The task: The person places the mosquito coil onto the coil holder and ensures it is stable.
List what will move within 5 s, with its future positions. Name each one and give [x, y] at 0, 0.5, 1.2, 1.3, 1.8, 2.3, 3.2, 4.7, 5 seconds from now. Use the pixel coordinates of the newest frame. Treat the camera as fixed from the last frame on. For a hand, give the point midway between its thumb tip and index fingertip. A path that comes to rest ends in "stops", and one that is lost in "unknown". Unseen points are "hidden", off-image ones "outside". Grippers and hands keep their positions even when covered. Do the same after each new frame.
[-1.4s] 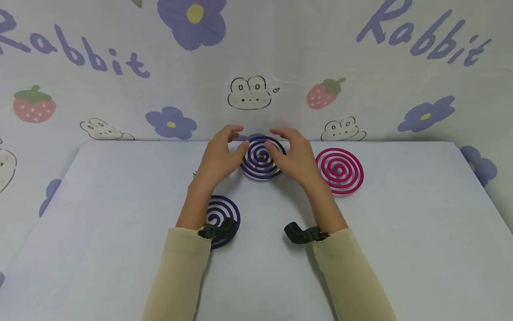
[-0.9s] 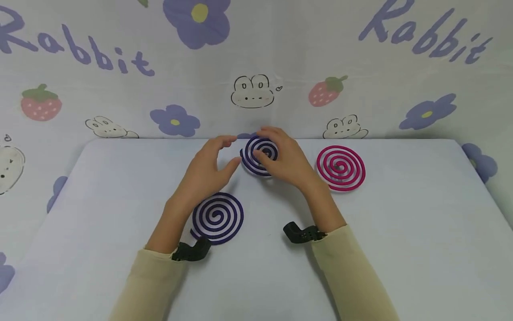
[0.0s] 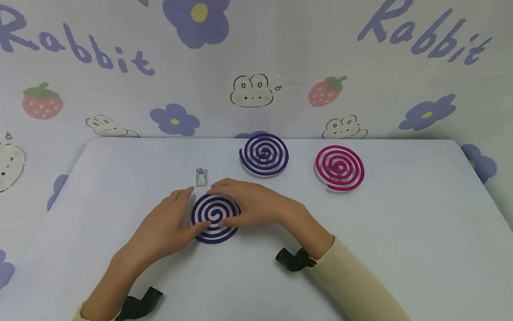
left hand: [211, 202] [215, 214] [215, 218] [215, 218] [216, 217] [215, 217] [215, 217] [215, 215] [214, 211]

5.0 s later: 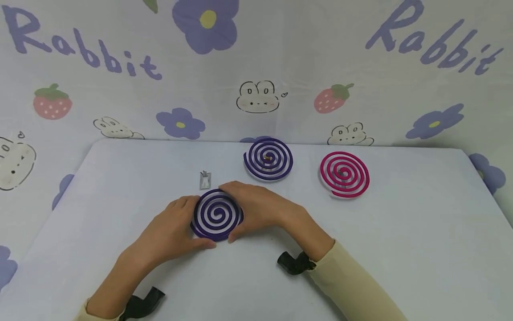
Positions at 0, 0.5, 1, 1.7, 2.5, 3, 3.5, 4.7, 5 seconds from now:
purple spiral mosquito coil: [217, 215] [214, 208] [212, 196] [203, 179] [201, 168] [204, 170] stops
left hand: [218, 215] [214, 206] [211, 189] [197, 171] [202, 157] [204, 159] [206, 160] stops
right hand: [231, 208] [229, 202] [228, 192] [219, 166] [216, 155] [217, 156] stops

